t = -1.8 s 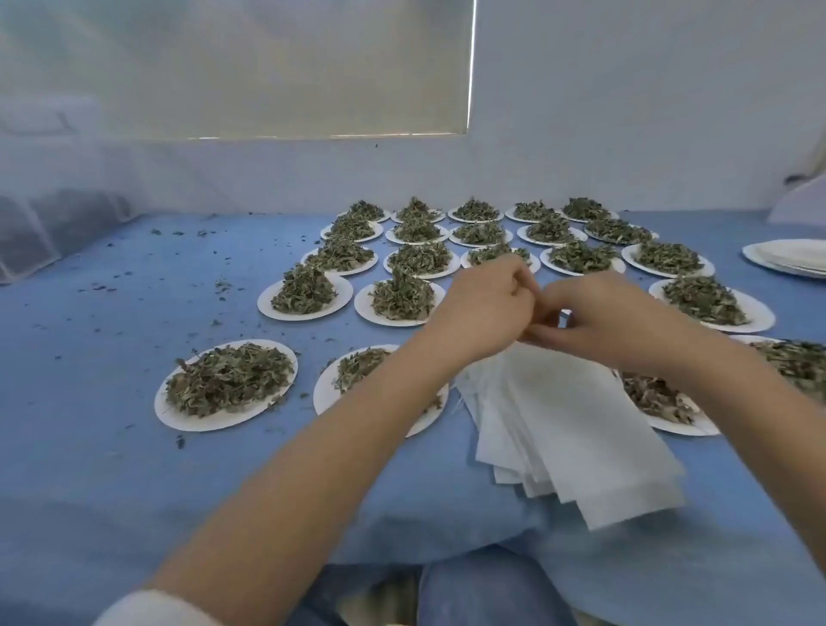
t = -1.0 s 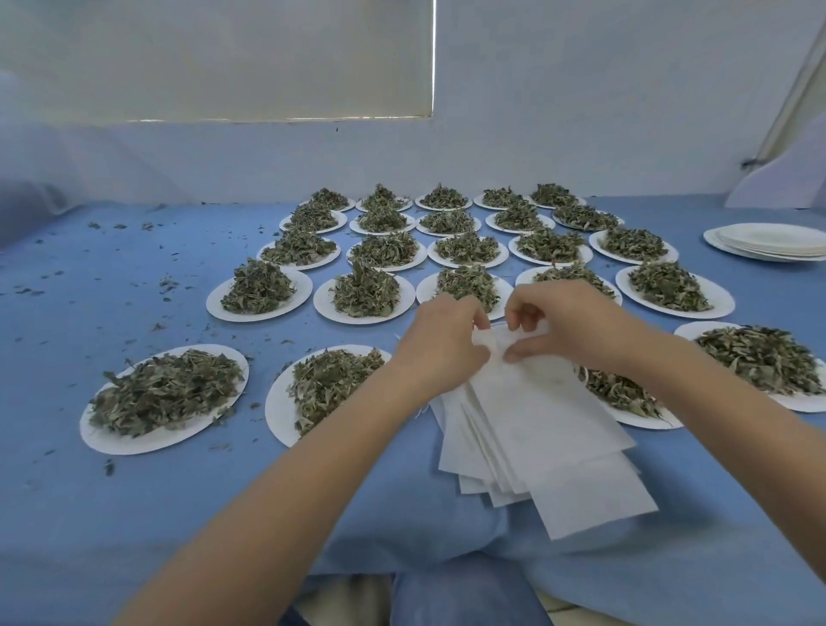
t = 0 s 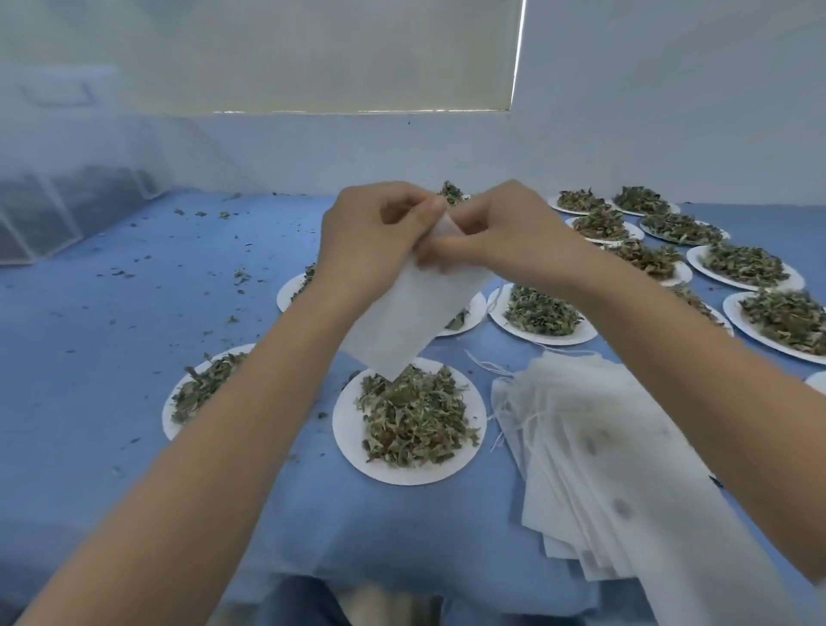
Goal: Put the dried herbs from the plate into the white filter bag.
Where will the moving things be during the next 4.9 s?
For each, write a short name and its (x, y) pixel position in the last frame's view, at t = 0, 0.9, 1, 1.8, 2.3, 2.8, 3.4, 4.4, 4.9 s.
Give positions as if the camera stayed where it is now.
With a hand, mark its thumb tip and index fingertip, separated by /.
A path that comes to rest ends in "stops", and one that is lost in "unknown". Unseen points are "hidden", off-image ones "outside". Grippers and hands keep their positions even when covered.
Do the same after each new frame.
white filter bag: (413, 303) (377, 282) (369, 283) (317, 383) (325, 368) (332, 353) (352, 369) (366, 363) (372, 355)
left hand: (441, 199)/(454, 208) (386, 310)/(409, 252) (385, 312)/(401, 261) (305, 408)/(320, 352) (319, 397)/(327, 339) (347, 365)/(341, 317) (359, 381)/(352, 342) (374, 380)/(362, 332) (374, 367)/(362, 325)
right hand: (419, 245)/(438, 265) (427, 235)/(377, 252) (401, 235)/(366, 258) (376, 398)/(380, 367) (385, 339)/(373, 335) (356, 351)/(328, 333) (399, 408)/(395, 377) (399, 313)/(396, 304) (396, 339)/(360, 339)

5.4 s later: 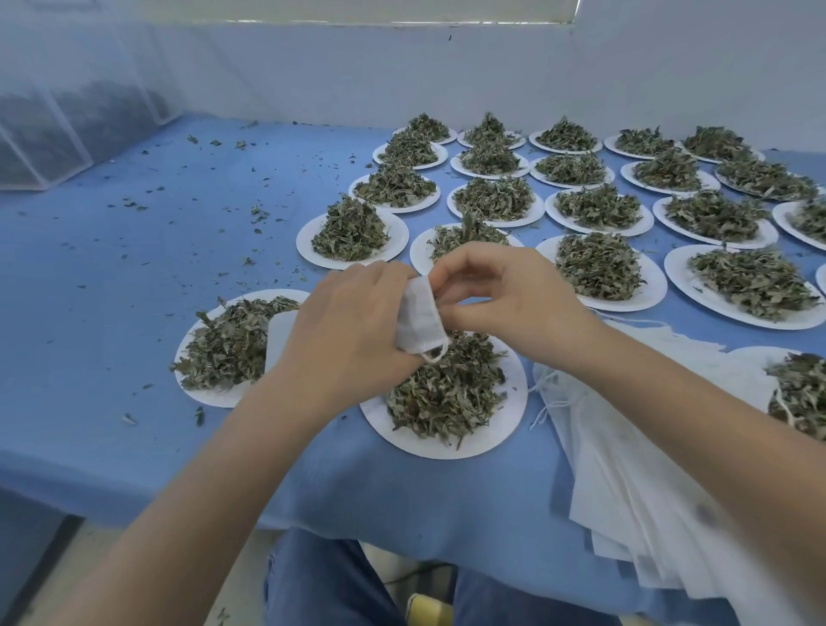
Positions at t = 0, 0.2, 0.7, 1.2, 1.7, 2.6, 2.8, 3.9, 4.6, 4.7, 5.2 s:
white filter bag: (412, 318) (426, 315) (438, 323) (363, 313) (360, 334) (358, 313) (360, 313) (375, 335) (376, 338) (384, 336) (410, 323)
left hand: (421, 332)/(406, 287) (430, 333)/(414, 298) (453, 340)/(450, 272) (343, 329)/(349, 284) (340, 346)/(348, 303) (348, 337)/(350, 282) (345, 334)/(354, 277) (371, 348)/(387, 300) (370, 357)/(384, 302) (382, 354)/(393, 298) (420, 346)/(412, 289)
right hand: (432, 320)/(427, 294) (427, 308)/(419, 289) (435, 329)/(425, 338) (426, 306)/(416, 295) (406, 372)/(403, 346) (435, 306)/(423, 287) (433, 308)/(416, 292) (434, 374)/(430, 337) (441, 323)/(421, 297) (433, 322)/(410, 300) (427, 334)/(403, 306)

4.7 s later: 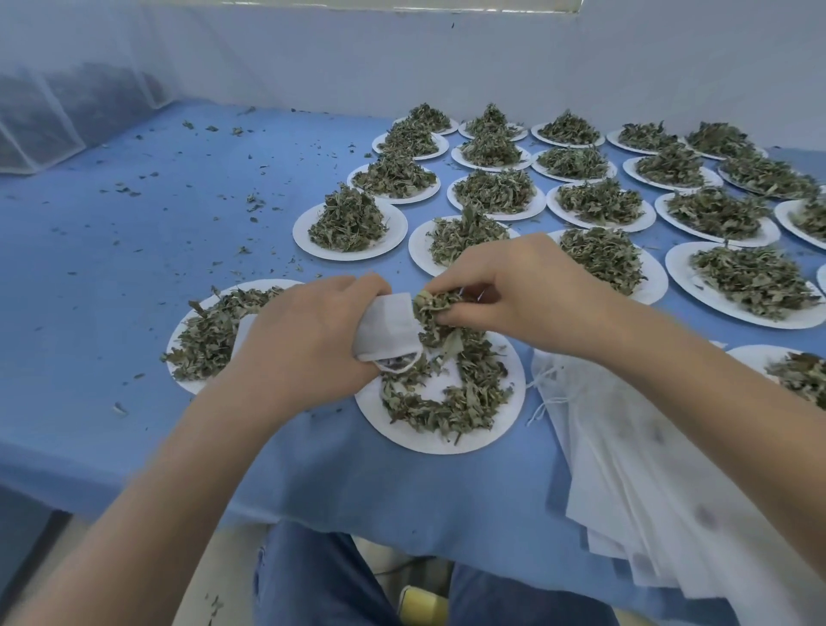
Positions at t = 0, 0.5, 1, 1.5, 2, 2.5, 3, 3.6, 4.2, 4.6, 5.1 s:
white filter bag: (381, 329) (408, 316) (392, 315) (365, 310) (358, 311) (373, 323) (394, 311) (418, 308) (393, 321) (389, 322) (380, 330)
left hand: (379, 347)/(391, 290) (417, 340)/(410, 281) (406, 331)/(398, 283) (385, 327)/(377, 276) (384, 327)/(367, 284) (384, 342)/(386, 288) (411, 330)/(394, 287) (431, 338)/(427, 259) (386, 347)/(390, 287) (382, 346)/(385, 288) (370, 354)/(379, 299)
right hand: (431, 315)/(408, 292) (425, 328)/(401, 299) (428, 309)/(402, 291) (396, 382)/(396, 317) (391, 381)/(370, 358) (433, 309)/(420, 292) (422, 323)/(394, 291) (411, 320)/(394, 306) (455, 328)/(452, 338) (458, 396)/(434, 351) (450, 327)/(433, 313)

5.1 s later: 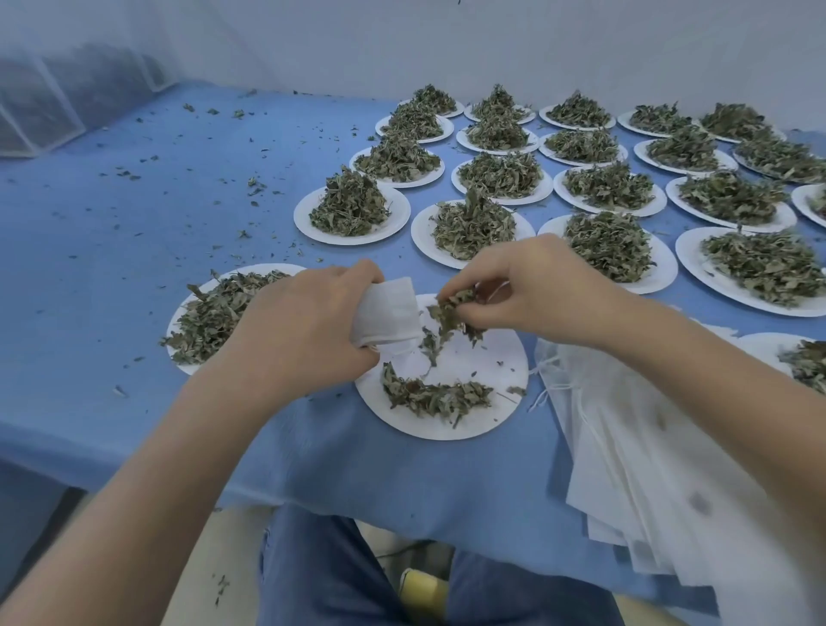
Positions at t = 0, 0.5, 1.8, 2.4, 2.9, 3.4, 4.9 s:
white filter bag: (381, 314) (402, 294) (417, 313) (413, 289) (374, 296) (352, 298) (378, 281)
pile of dried green herbs: (436, 392) (436, 392) (436, 392) (436, 392) (436, 392) (422, 389) (435, 250)
left hand: (371, 338)/(379, 282) (410, 320)/(390, 260) (472, 342)/(433, 278) (425, 318)/(422, 237) (361, 329)/(369, 269) (347, 325)/(341, 279) (385, 321)/(364, 275)
right hand: (452, 311)/(434, 297) (425, 287)/(412, 261) (423, 317)/(410, 337) (422, 291)/(392, 284) (447, 288)/(425, 290) (404, 405)/(373, 382) (419, 239)/(430, 222)

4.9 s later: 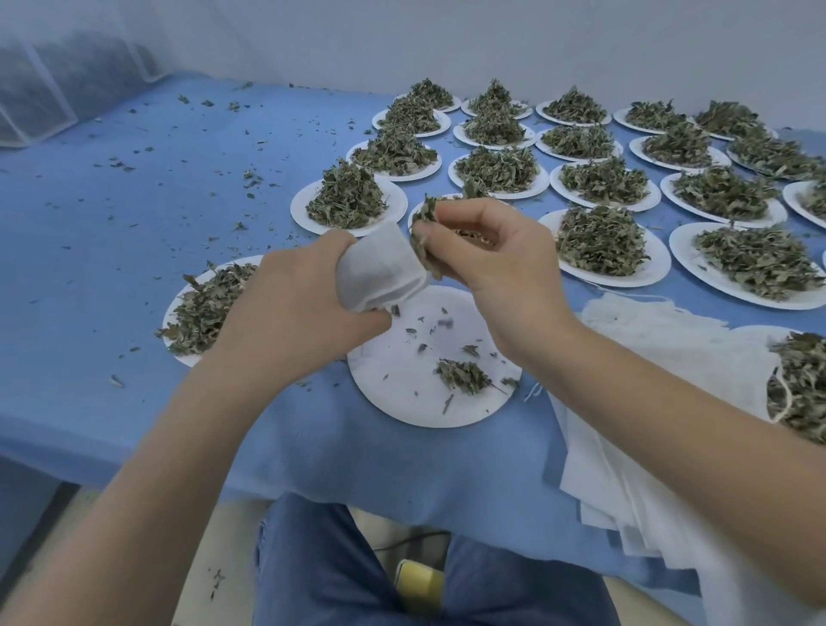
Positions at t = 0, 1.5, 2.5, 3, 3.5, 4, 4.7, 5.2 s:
white filter bag: (376, 271) (393, 287) (380, 296) (347, 286) (367, 296) (373, 304) (364, 305) (378, 319)
pile of dried green herbs: (432, 239) (461, 373) (461, 373) (461, 373) (461, 373) (455, 369) (442, 368) (453, 353)
left hand: (383, 311)/(361, 266) (423, 313)/(396, 273) (388, 326)/(366, 268) (355, 314)/(326, 274) (367, 323)/(346, 275) (375, 328)/(357, 291) (368, 329)/(348, 293) (378, 345)/(366, 309)
right hand: (416, 229)/(427, 212) (402, 284)/(380, 287) (439, 264)/(407, 264) (455, 311)/(400, 311) (476, 328)/(447, 309) (482, 344)/(453, 338) (442, 397)/(393, 344) (441, 373)/(426, 368)

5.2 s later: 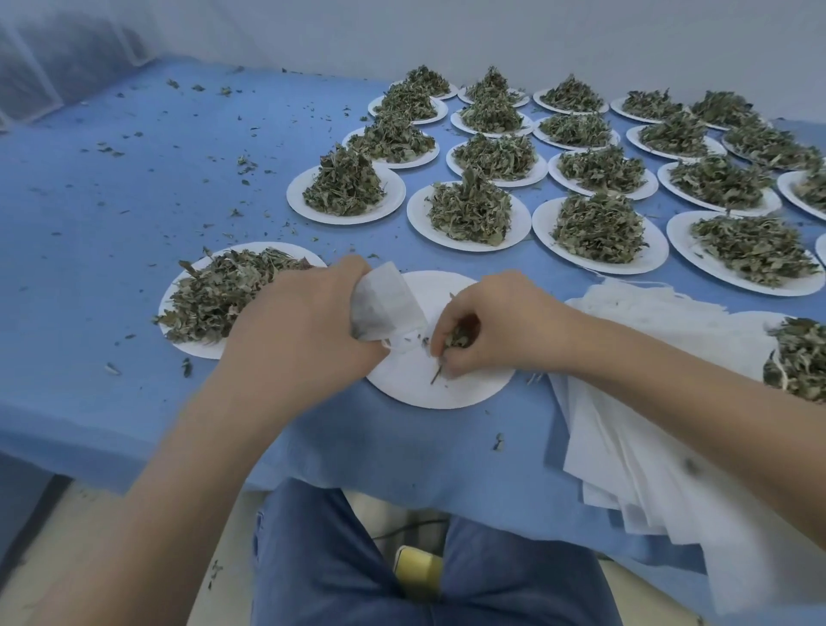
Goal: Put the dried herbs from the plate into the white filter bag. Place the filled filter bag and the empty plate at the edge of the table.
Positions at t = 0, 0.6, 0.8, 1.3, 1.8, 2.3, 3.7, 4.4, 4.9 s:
white filter bag: (381, 305) (398, 287) (402, 282) (400, 282) (389, 316) (369, 285) (201, 84) (190, 94) (190, 94)
white paper plate: (439, 339) (439, 339) (439, 339) (439, 339) (442, 341) (443, 313) (275, 98) (285, 94) (285, 94)
pile of dried green herbs: (456, 338) (420, 260) hidden hidden hidden hidden hidden hidden hidden
left hand: (381, 330)/(367, 294) (434, 315)/(396, 277) (433, 309)/(406, 261) (439, 299)/(402, 243) (413, 348)/(379, 291) (382, 320)/(362, 281) (204, 108)/(165, 67) (245, 69)/(254, 69) (288, 196)/(295, 169)
right hand: (443, 360)/(428, 354) (408, 288)/(376, 262) (416, 266)/(387, 257) (426, 257)/(396, 246) (430, 409)/(454, 273) (416, 385)/(457, 240) (243, 113)/(302, 84) (266, 98)/(276, 79) (297, 211)/(323, 223)

